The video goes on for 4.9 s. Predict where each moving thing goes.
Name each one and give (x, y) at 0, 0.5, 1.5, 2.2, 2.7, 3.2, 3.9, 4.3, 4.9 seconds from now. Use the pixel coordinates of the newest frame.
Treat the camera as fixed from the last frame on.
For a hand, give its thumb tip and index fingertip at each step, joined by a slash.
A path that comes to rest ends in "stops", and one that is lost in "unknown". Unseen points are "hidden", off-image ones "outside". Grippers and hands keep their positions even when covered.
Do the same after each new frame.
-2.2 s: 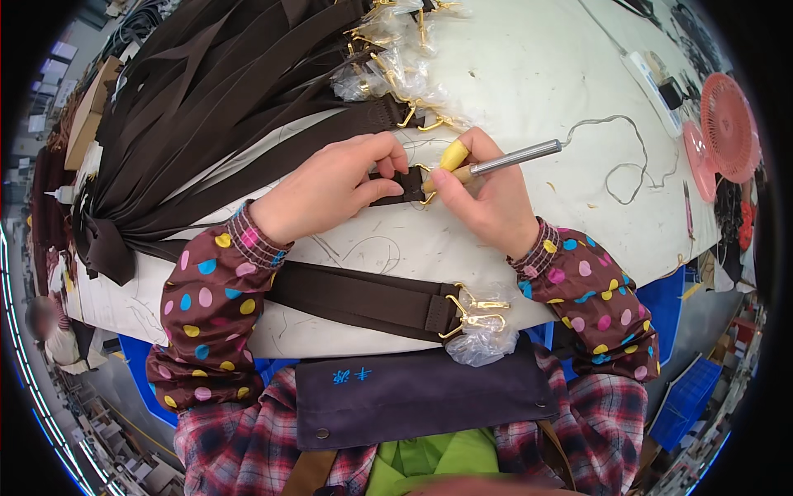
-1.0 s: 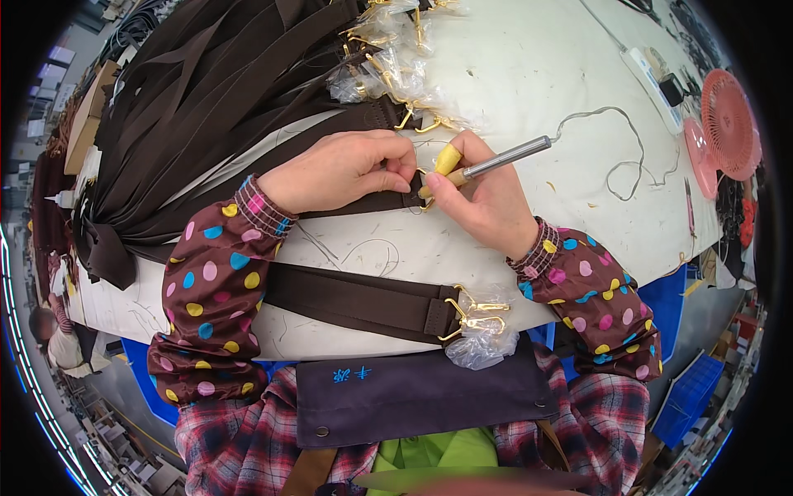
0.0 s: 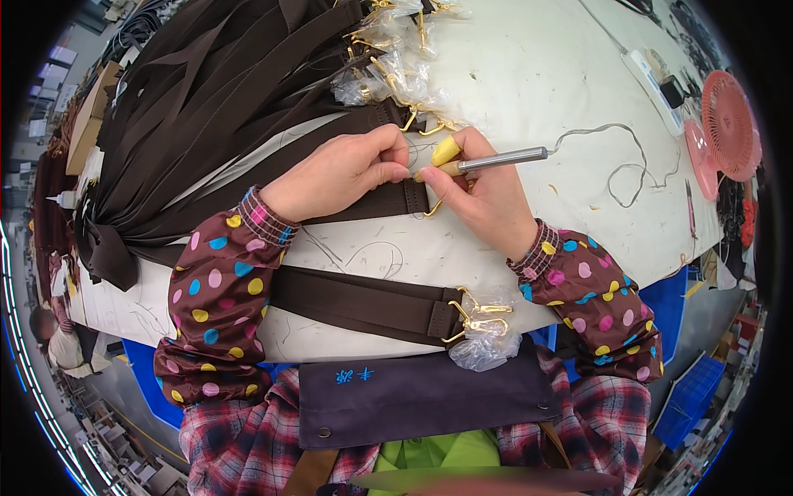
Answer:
corded soldering iron: (481, 164) (509, 161) (488, 166) (495, 202) (491, 199) (492, 197) (498, 218) (525, 182) (510, 173)
brown strap with gold clasp: (353, 210) (389, 214) (364, 215) (390, 210) (362, 226) (386, 194) (371, 266) (346, 281) (346, 281)
brown strap with gold clasp: (291, 153) (291, 153) (291, 153) (291, 153) (291, 153) (291, 153) (291, 153) (257, 177) (262, 206)
left hand: (402, 171)/(394, 164) (423, 185)/(408, 170) (410, 161)/(401, 162) (403, 225)/(413, 180) (414, 208)/(407, 199) (403, 191)/(403, 180) (357, 258)/(348, 232) (351, 164)/(342, 128) (385, 207)/(383, 186)
right hand: (423, 174)/(441, 162) (446, 162)/(462, 159) (430, 175)/(448, 160) (462, 205)/(462, 187) (460, 189)/(461, 176) (463, 186)/(464, 173) (462, 231)/(467, 210) (489, 174)/(487, 157) (472, 170)/(479, 143)

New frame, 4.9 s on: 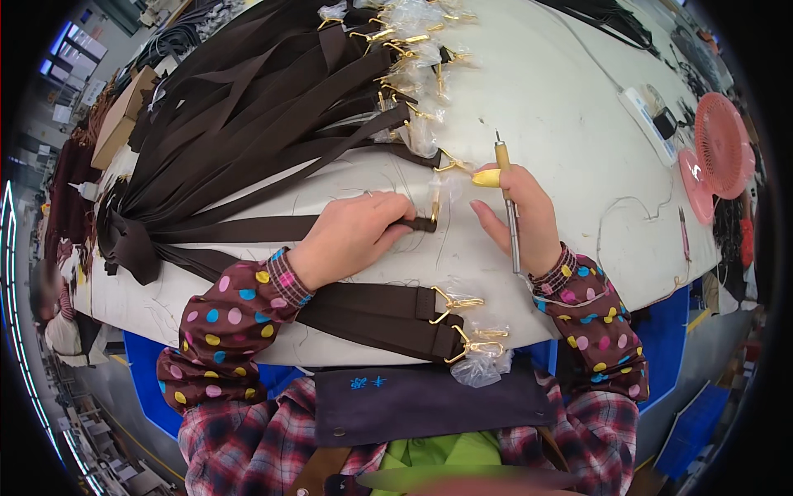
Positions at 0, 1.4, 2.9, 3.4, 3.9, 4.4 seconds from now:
corded soldering iron: (509, 205) (475, 223) (458, 236) (467, 222) (503, 215) (507, 198)
brown strap with gold clasp: (283, 228) (293, 238) (292, 236) (296, 236) (299, 236) (290, 237)
left hand: (399, 233)/(399, 213) (418, 233)/(415, 223) (410, 231)/(405, 208) (423, 233)/(419, 219) (417, 229)/(412, 218) (406, 221)/(401, 216)
right hand: (477, 202)/(483, 178) (453, 219)/(452, 205) (444, 225)/(439, 216) (435, 229)/(437, 210) (457, 229)/(461, 204) (456, 207)/(449, 198)

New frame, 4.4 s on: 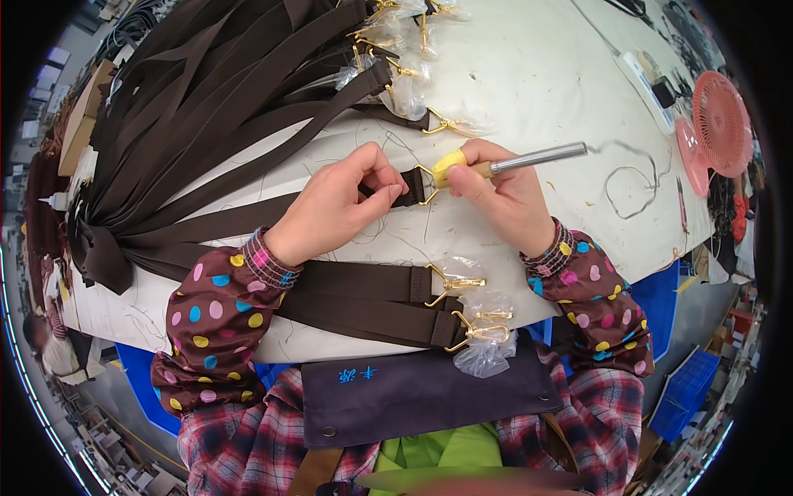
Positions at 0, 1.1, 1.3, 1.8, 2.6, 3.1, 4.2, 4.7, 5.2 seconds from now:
corded soldering iron: (511, 164) (485, 175) (489, 172) (481, 171) (479, 175) (481, 161) (483, 158) (478, 159) (489, 158)
left hand: (392, 190)/(386, 185) (399, 188)/(384, 181) (396, 189)/(383, 178) (389, 202)/(386, 192) (393, 191)/(387, 181) (387, 161)/(383, 162) (390, 178)/(384, 165) (390, 171)/(377, 167) (391, 168)/(377, 166)
right hand: (452, 175)/(441, 164) (423, 191)/(446, 174) (426, 190)/(447, 173) (421, 191)/(441, 174) (417, 194)/(440, 177) (423, 170)/(443, 156) stops

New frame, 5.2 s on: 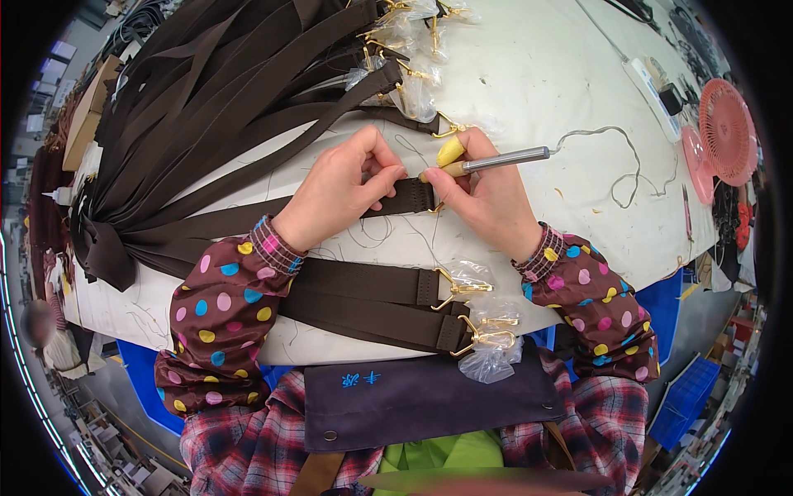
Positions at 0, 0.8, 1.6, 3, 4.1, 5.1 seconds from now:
corded soldering iron: (498, 165) (519, 166) (490, 174) (498, 155) (508, 173) (492, 174)
brown strap with gold clasp: (264, 211) (260, 212) (268, 206) (264, 203) (242, 210) (359, 204)
left hand: (400, 173)/(386, 170) (390, 202)/(378, 178) (397, 198)/(388, 191) (408, 158)/(396, 159) (393, 194)/(401, 173) (410, 190)/(407, 181)

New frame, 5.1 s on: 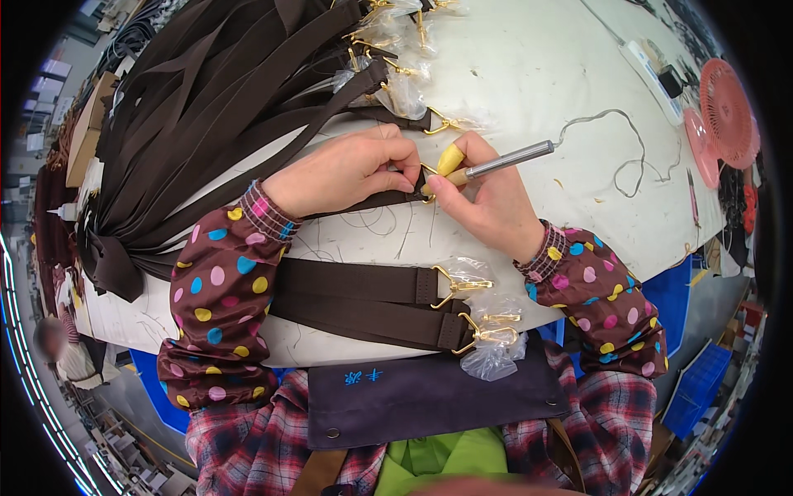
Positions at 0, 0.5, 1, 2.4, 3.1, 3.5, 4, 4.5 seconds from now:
corded soldering iron: (488, 167) (491, 162) (481, 157) (519, 247) (466, 206) (462, 186) (488, 165) (477, 144)
brown strap with gold clasp: (353, 206) (350, 204) hidden (352, 276) stops
brown strap with gold clasp: (281, 157) (281, 157) (281, 157) (224, 194) (255, 228) (262, 222) (260, 227) (257, 228)
left hand: (406, 188)/(403, 179) (400, 171)/(393, 165) unknown
right hand: (429, 184)/(446, 168) (428, 176)/(446, 161) (423, 169)/(441, 157) (475, 253)/(473, 240) (427, 235)/(430, 185) (455, 189)/(444, 177) (431, 161)/(419, 143) (425, 144)/(424, 148)

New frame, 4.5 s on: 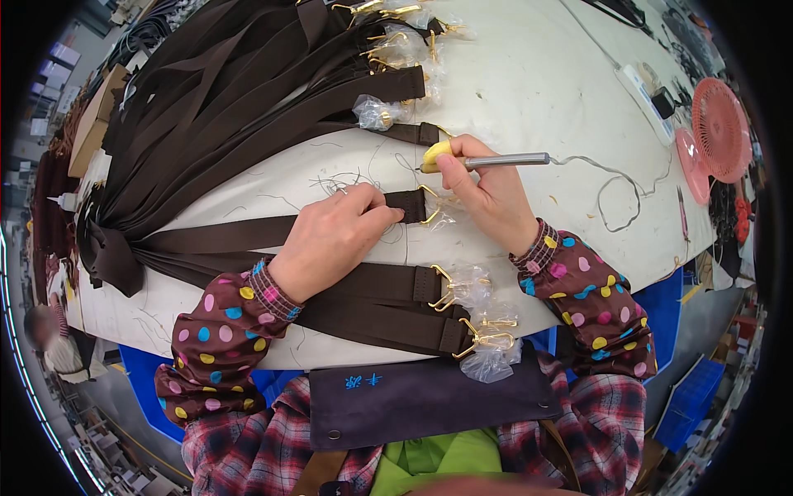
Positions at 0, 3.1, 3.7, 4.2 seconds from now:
corded soldering iron: (483, 161) (486, 187) (483, 187) (477, 188)
brown strap with gold clasp: (266, 232) hidden (231, 226) (230, 223)
right hand: (437, 159)/(434, 164) (432, 201)/(453, 186) (428, 201)/(447, 187) (425, 203)/(445, 188)

